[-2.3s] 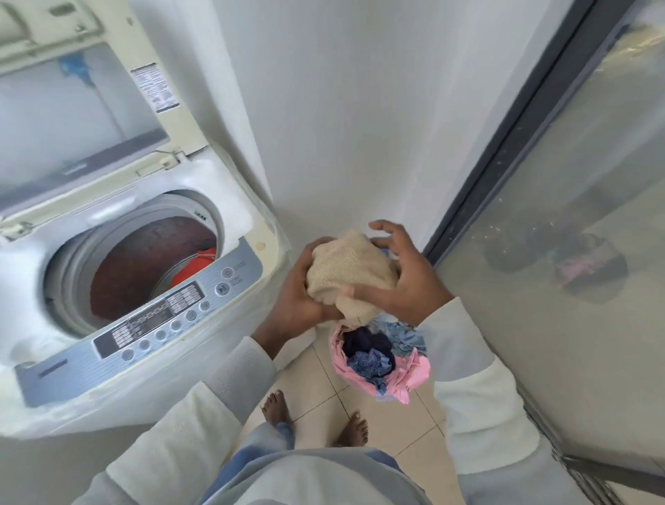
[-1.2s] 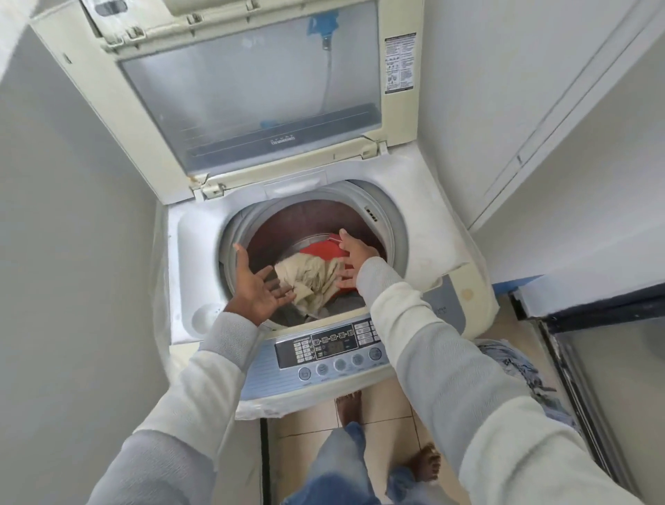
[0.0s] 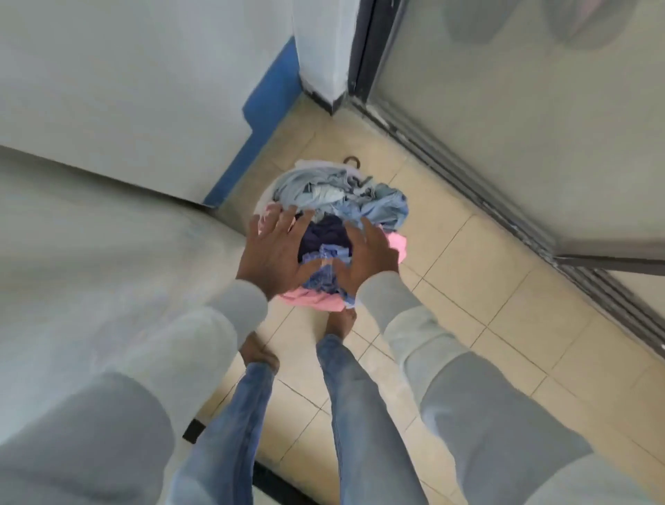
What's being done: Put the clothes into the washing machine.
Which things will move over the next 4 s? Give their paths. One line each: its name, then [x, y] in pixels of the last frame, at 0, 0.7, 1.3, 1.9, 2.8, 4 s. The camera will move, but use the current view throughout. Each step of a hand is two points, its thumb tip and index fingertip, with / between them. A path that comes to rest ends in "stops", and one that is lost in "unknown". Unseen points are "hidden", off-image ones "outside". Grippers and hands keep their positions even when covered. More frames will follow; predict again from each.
light gray-blue jeans: [338, 195] [333, 201] [311, 353] [312, 401] [251, 432] hidden
left hand: [323, 258]/[305, 214] [350, 258]/[328, 226] [211, 387]/[216, 299] unknown
right hand: [333, 258]/[348, 218] [354, 252]/[343, 233] unknown

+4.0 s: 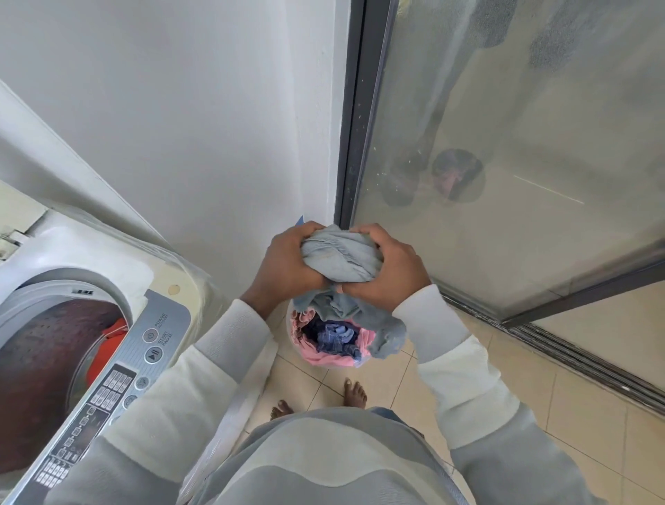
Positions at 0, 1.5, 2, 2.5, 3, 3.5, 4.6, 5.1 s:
light gray-blue jeans: [343, 266] [352, 260] [346, 261] [357, 262] [340, 247] [348, 238] [343, 230] [187, 262]
left hand: [341, 279]/[336, 239] [356, 286]/[338, 241] [358, 299]/[358, 222] [358, 288]/[339, 238] [342, 282]/[324, 221] [351, 260]/[347, 238] [332, 209]/[319, 205] [97, 272]/[147, 250]
right hand: [335, 286]/[346, 234] [341, 283]/[365, 229] [332, 283]/[348, 228] [355, 290]/[370, 237] [342, 275]/[350, 202] [346, 260]/[372, 230] [367, 224]/[383, 200] [212, 205]/[197, 228]

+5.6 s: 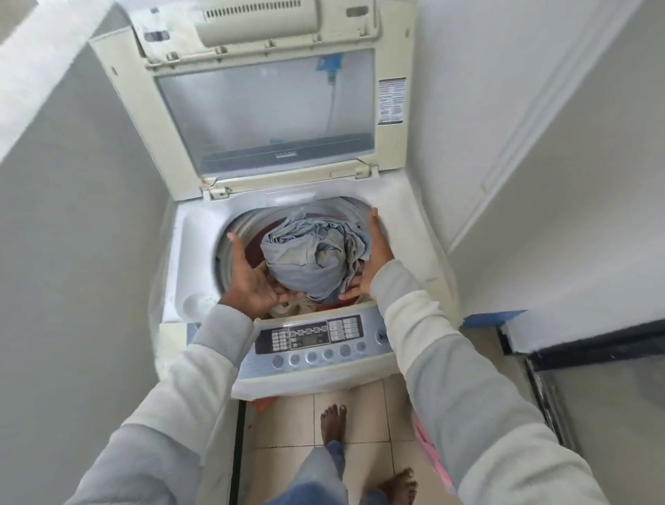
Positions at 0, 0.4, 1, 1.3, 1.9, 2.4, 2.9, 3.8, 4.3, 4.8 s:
light gray-blue jeans: [314, 255] [310, 278] stops
dark navy garment: [512, 462] [512, 462] [512, 462] [512, 462] [512, 462] [526, 423] [658, 490] outside outside outside
left hand: [234, 234]/[291, 254] [260, 236]/[277, 259] [433, 293]/[423, 277] [538, 391]/[544, 353] [456, 443]/[468, 406] [462, 445]/[462, 406] [524, 482]/[515, 419] outside outside unknown
right hand: [369, 206]/[340, 244] [340, 213]/[328, 244] [440, 289]/[457, 264] [535, 399]/[553, 377] [472, 449]/[489, 437] [470, 432]/[468, 433] [531, 467]/[533, 453] outside outside unknown

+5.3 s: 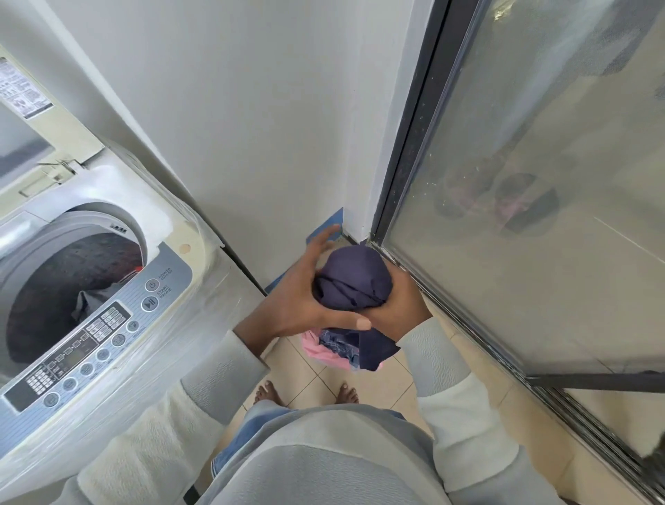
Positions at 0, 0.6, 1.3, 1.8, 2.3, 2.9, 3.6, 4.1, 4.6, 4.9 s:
dark navy garment: [353, 283] [342, 268] [284, 268] [178, 268] [66, 277] [121, 291] stops
blue plaid cloth: [338, 345] [338, 345] [338, 345] [338, 345] [338, 345] [338, 345] [338, 345] [338, 345] [339, 335] [340, 327]
left hand: [365, 322]/[344, 226] [325, 256]/[339, 249] [255, 262]/[265, 257] [122, 263]/[141, 255] outside/[24, 282] [6, 300]/[24, 315] [256, 278]/[241, 244] [330, 339]/[328, 315] [335, 345]/[334, 322] [340, 337]/[335, 311]
right hand: [338, 299]/[351, 268] [330, 285]/[355, 257] [297, 286]/[320, 223] [154, 256]/[158, 252] [35, 252]/[71, 256] [38, 267]/[65, 271] [268, 280]/[279, 250] [344, 339]/[352, 321] [351, 337]/[350, 331] [350, 337]/[346, 328]

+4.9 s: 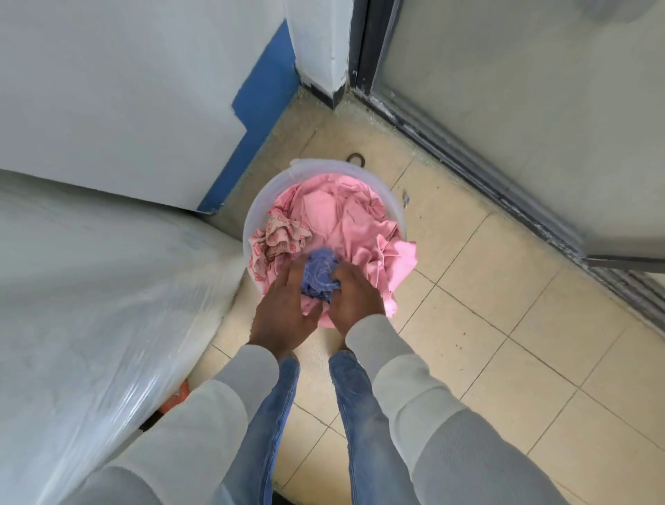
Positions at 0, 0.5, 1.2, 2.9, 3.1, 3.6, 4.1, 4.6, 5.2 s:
blue plaid cloth: [321, 274] [293, 351] outside hidden hidden outside outside outside hidden
left hand: [323, 300]/[305, 254] outside/[313, 376] unknown
right hand: [341, 293]/[331, 277] [395, 464]/outside unknown

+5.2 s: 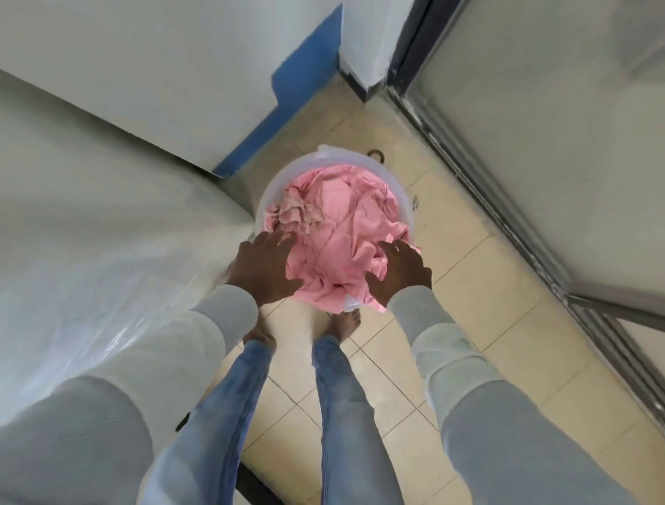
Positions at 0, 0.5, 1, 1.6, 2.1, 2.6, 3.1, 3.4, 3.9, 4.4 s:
plain pink garment: [345, 231] [345, 229] [334, 229] [324, 301] [342, 234] [276, 271] [363, 278] [336, 288] [302, 266] [308, 255]
left hand: [304, 277]/[294, 234] [341, 287]/[330, 254] [372, 350]/[337, 226] unknown
right hand: [365, 270]/[379, 240] [370, 268]/[372, 252] [328, 310]/[326, 286] unknown

